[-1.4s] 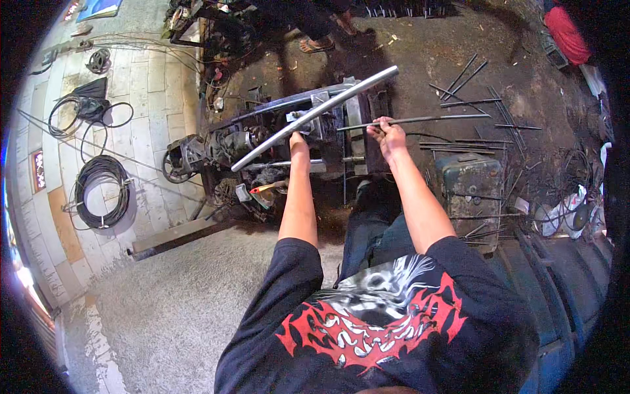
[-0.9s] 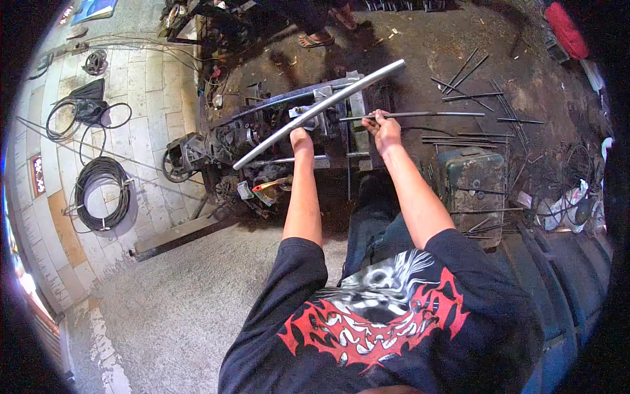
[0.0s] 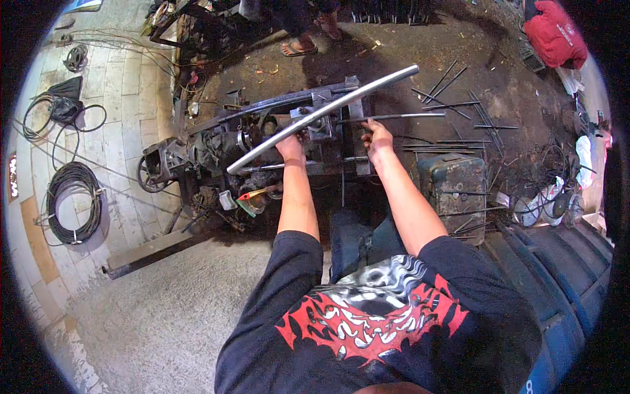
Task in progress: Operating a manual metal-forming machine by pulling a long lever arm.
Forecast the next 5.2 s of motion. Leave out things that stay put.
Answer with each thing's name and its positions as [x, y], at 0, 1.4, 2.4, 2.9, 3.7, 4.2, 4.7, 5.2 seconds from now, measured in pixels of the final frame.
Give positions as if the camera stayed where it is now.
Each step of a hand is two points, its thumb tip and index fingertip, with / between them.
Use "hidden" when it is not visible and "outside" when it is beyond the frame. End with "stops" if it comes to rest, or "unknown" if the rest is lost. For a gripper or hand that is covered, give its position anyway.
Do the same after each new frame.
long silver lever bar: [322, 112] [324, 116] [334, 116] [325, 125] [330, 115] [331, 116] [323, 126] [323, 106]
straight steel rod workpiece: [384, 117] [346, 123] [345, 121] [328, 123] [336, 121] [334, 123] [328, 122] [327, 122]
left hand: [290, 121]/[292, 121] [300, 121]/[301, 122] [302, 118]/[306, 118] [300, 119]/[301, 121] [303, 118]/[306, 119] [302, 118]/[307, 117] [297, 115]/[306, 116] [292, 117]/[306, 115]
right hand: [369, 117]/[365, 119] [348, 110]/[349, 95] [343, 123]/[351, 109] [335, 121]/[325, 104] [319, 103]/[338, 103] [326, 114]/[352, 115] [347, 118]/[317, 93] [330, 113]/[346, 102]

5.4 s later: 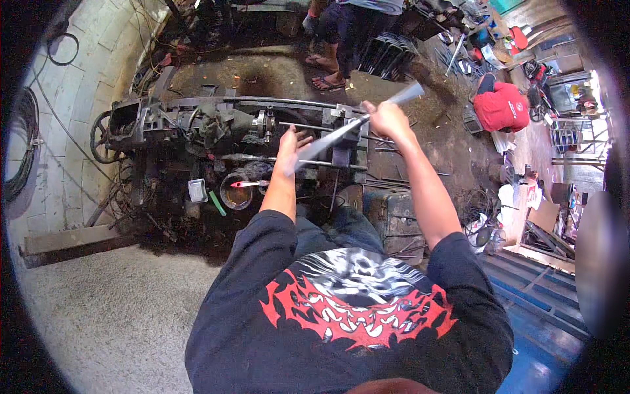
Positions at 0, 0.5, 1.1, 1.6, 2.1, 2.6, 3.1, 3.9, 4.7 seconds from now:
long silver lever bar: [358, 124] [364, 120] [372, 127] [372, 127] [372, 127] [372, 127] [345, 139] [353, 141] [363, 133]
straight steel rod workpiece: [339, 132] [349, 140] stops
left hand: [291, 124]/[300, 125] [286, 131]/[291, 131] [270, 154]/[276, 151] [276, 144]/[281, 141] [282, 163]/[282, 156] [283, 178]/[283, 170] [360, 225]/[352, 221] [388, 217]/[379, 213] [368, 215]/[365, 213]
right hand: [364, 107]/[374, 117] [373, 123]/[359, 104] [386, 120]/[382, 112] [379, 114]/[376, 111] [347, 80]/[341, 88] [330, 63]/[325, 71] [266, 71]/[262, 81] [264, 75]/[272, 76] [288, 57]/[297, 61]

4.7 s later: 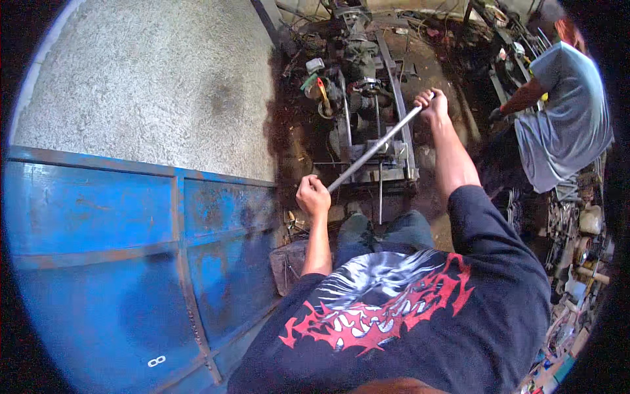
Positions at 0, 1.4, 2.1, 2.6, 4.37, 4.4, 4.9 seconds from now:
long silver lever bar: [379, 144] [370, 141] [374, 145] [373, 146] [393, 177] [392, 176] [385, 156]
left hand: [312, 177]/[314, 178] [290, 178]/[296, 175] [295, 164]/[295, 162] [292, 171]/[293, 168] [339, 104]/[345, 108] [340, 103]/[345, 107] [326, 97]/[328, 102]
right hand: [431, 86]/[431, 93] [433, 90]/[437, 103] [442, 100]/[443, 114] [437, 98]/[439, 112] [444, 134]/[452, 142] [441, 136]/[451, 142] [315, 162]/[317, 160]

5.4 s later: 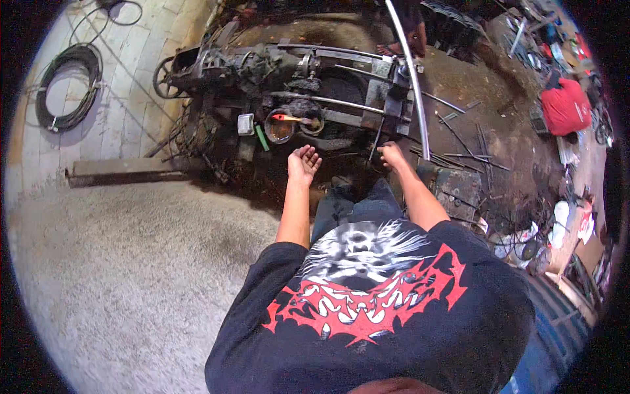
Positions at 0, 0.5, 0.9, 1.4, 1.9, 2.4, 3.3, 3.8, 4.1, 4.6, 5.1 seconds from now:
thin dark rod tool: [376, 140] [384, 147] [363, 142] [256, 84] [193, 79] [183, 79] [187, 75] [191, 67] [194, 62] [198, 54] [194, 60]
left hand: [300, 148]/[307, 146] [276, 141]/[282, 139] [253, 116]/[259, 114] [203, 144]/[206, 141] [167, 104]/[169, 101] [171, 74]/[168, 74] [170, 79]/[167, 79] [170, 80]/[168, 79] [169, 82]/[166, 83] [172, 80]/[168, 80] [177, 105]/[173, 105]
right hand: [379, 146]/[379, 148] [382, 139]/[377, 145] [373, 171]/[374, 178] [281, 115]/[282, 103] [207, 88]/[209, 79] [190, 83]/[199, 75] [204, 74]/[204, 69] [188, 46]/[194, 44] [179, 53]/[184, 49] [213, 43]/[219, 42] [214, 61]/[214, 57]

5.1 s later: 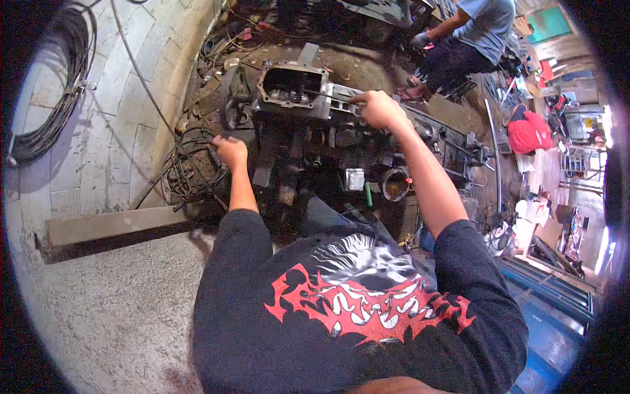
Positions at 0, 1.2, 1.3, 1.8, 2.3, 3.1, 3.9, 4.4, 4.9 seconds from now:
long silver lever bar: [497, 158] [497, 158] [497, 158] [497, 158] [491, 154] stops
thin dark rod tool: [335, 97] [434, 187] [432, 180] [446, 186] [463, 194] stops
left hand: [230, 140]/[220, 139] [354, 185]/[355, 186] [355, 182]/[353, 181] [354, 179]/[353, 179] [354, 178]/[355, 176] [353, 179]/[348, 177] stops
right hand: [364, 111]/[353, 101] [437, 192]/[434, 189] [436, 186]/[432, 186] [445, 186]/[442, 187] [487, 190]/[491, 184] [482, 194]/[485, 182] stops

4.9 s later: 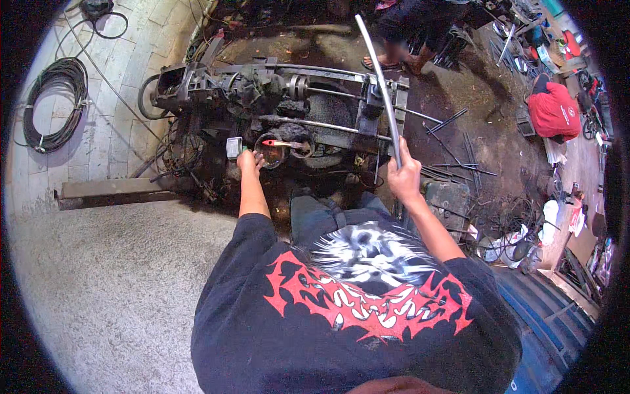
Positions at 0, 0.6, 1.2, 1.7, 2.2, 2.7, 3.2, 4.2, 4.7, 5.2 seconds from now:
left hand: [247, 149]/[250, 150] [247, 149]/[250, 150] [248, 154]/[249, 152] [247, 153]/[250, 151] [247, 152]/[250, 152] [247, 153]/[249, 152] [248, 153]/[250, 151] [280, 155]/[279, 151] [343, 142]/[345, 144] [346, 138]/[357, 140]
right hand: [395, 158]/[402, 134] [392, 156]/[400, 133] [400, 142]/[389, 133] [401, 140]/[390, 153] [399, 141]/[391, 157] [398, 142]/[389, 159] [398, 142]/[389, 158] [389, 140]/[379, 149] [389, 145]/[380, 156] [384, 112]/[376, 134]

